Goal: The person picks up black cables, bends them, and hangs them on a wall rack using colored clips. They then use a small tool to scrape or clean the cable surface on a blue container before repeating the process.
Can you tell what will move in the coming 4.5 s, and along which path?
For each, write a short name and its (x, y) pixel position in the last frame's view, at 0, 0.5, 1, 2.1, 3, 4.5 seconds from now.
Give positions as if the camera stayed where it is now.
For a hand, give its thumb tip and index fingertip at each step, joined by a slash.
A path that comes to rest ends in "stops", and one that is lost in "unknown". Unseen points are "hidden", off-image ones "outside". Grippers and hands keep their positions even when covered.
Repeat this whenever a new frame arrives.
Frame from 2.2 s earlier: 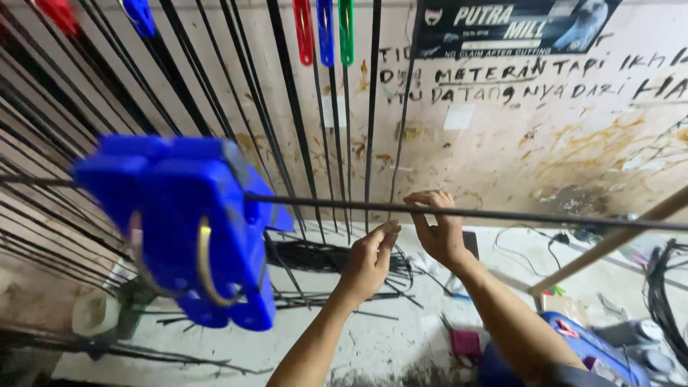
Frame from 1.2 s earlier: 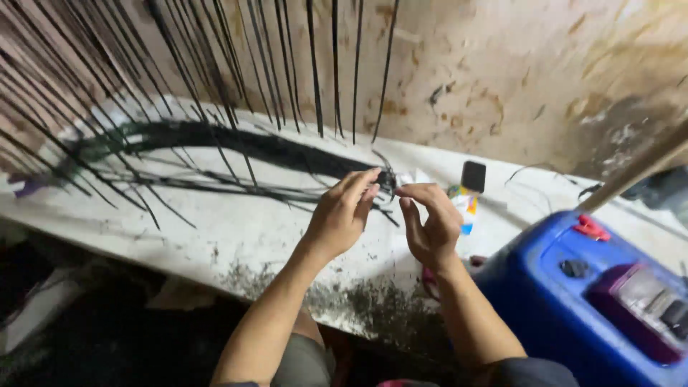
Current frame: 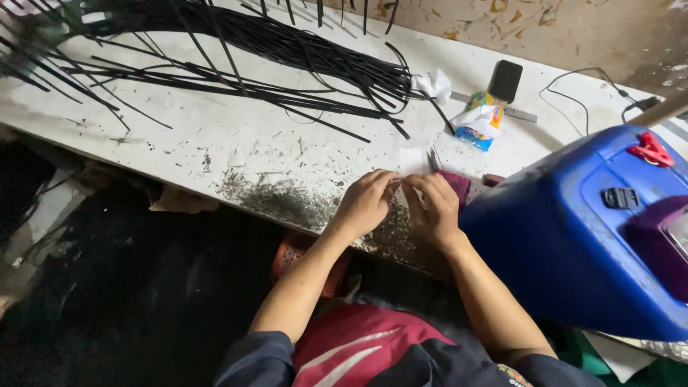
long flat black strip: (253, 95) (253, 95) (267, 101) (465, 126) outside (679, 228)
left hand: (394, 189)/(399, 183) (381, 157)/(374, 163) (381, 158)/(378, 161) (595, 181)/(603, 185) outside (675, 212)/(682, 211)
right hand: (404, 184)/(401, 180) (363, 144)/(365, 134) (365, 165)/(364, 162) (614, 210)/(627, 200) outside outside

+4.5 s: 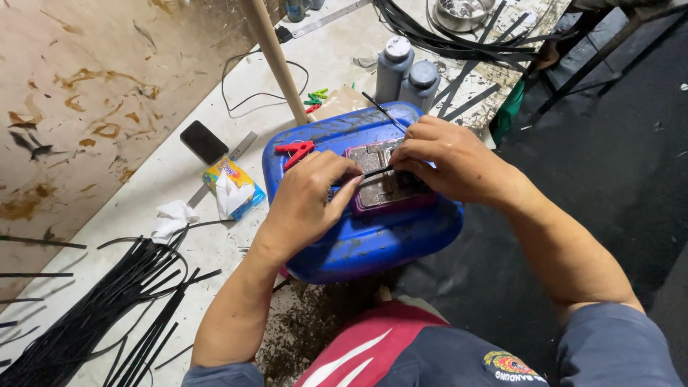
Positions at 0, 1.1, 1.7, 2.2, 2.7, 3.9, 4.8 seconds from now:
long flat black strip: (376, 172) (403, 169) (412, 169) (409, 169) (413, 170) (402, 170) (413, 165)
left hand: (359, 179)/(360, 174) (387, 172)/(391, 170) (384, 169)/(387, 175) (385, 170)/(389, 176) (384, 173)/(388, 178) (384, 177)/(388, 179) (388, 179)/(388, 181)
right hand: (393, 164)/(398, 163) (412, 160)/(414, 161) (414, 159)/(421, 161) (426, 158)/(435, 158) (438, 160)/(445, 156) (431, 160)/(441, 157) (446, 160)/(449, 157)

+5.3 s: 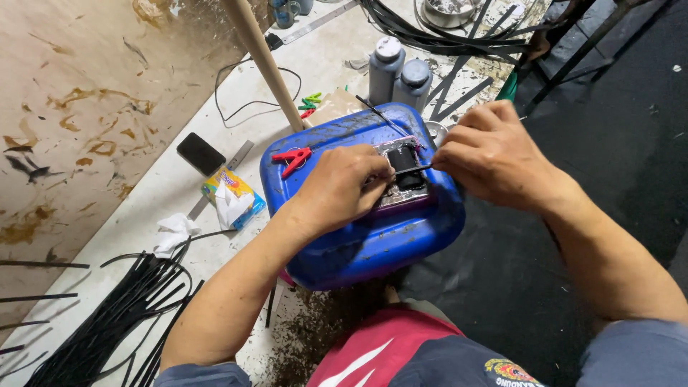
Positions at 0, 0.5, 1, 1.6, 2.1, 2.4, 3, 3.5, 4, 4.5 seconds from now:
long flat black strip: (411, 170) (410, 170) (405, 171) (405, 171) (406, 171) (428, 165) (427, 162) (427, 164) (426, 164) (417, 167)
right hand: (434, 160)/(444, 160) (432, 161)/(444, 162) (421, 160)/(434, 163) (420, 163)/(429, 164) (420, 164)/(431, 163) (463, 156)/(474, 154) (461, 154)/(472, 152) (455, 154)/(469, 152) (456, 150)/(470, 153) (437, 156)/(450, 159)

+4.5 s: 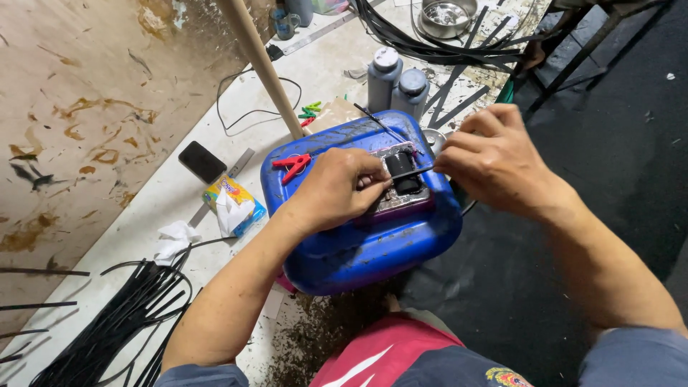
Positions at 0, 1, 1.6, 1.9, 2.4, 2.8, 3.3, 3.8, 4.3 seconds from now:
long flat black strip: (415, 172) (406, 175) (406, 175) (424, 167) (426, 165) (424, 165) (409, 171) (411, 169) (440, 161)
left hand: (384, 183)/(387, 183) (384, 183)/(384, 186) (386, 184)/(386, 185) (384, 182)/(385, 184) (380, 184)/(385, 185) (382, 180)/(381, 173) (380, 178)/(379, 180) (382, 180)/(380, 179) (402, 170)/(407, 168)
right hand: (435, 161)/(448, 164) (418, 168)/(426, 168) (416, 165)/(428, 170) (439, 166)/(450, 159) (447, 152)/(460, 159) (446, 155)/(450, 158) (420, 164)/(432, 164) (418, 159)/(440, 160) (458, 144)/(466, 151)

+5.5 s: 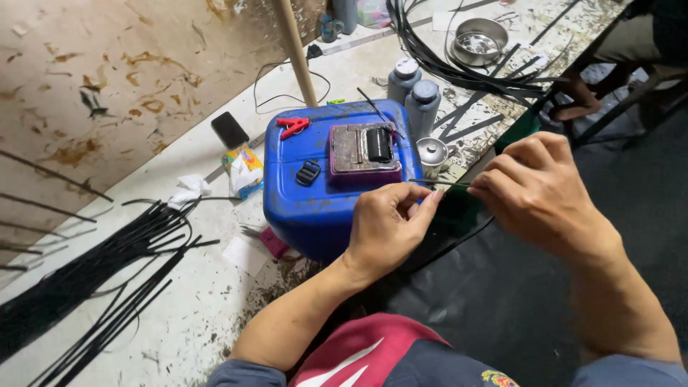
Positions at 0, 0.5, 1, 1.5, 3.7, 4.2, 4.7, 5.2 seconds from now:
long flat black strip: (457, 185) (484, 267) (495, 367) outside outside outside outside hidden
left hand: (439, 195)/(434, 202) (467, 262)/(472, 276) outside outside outside outside outside unknown
right hand: (468, 180)/(487, 189) (488, 265)/(505, 265) (481, 329)/(493, 330) (430, 358)/(442, 364) unknown

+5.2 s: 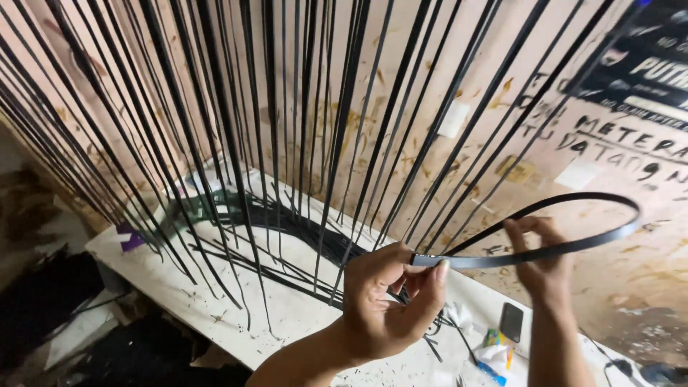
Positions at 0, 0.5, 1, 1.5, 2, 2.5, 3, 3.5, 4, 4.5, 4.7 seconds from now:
long flat black strip: (607, 198) (578, 168) (526, 189) (597, 150) (614, 177) (627, 158) (636, 109) (630, 84) (624, 84) stops
left hand: (446, 275)/(433, 294) (642, 126)/(617, 147) outside/(656, 79) (625, 30)/(611, 36) (686, 45)/(663, 56) outside outside outside outside outside outside
right hand: (508, 221)/(513, 231) (484, 226)/(486, 230) (441, 253)/(450, 258) (442, 285)/(457, 278) outside unknown

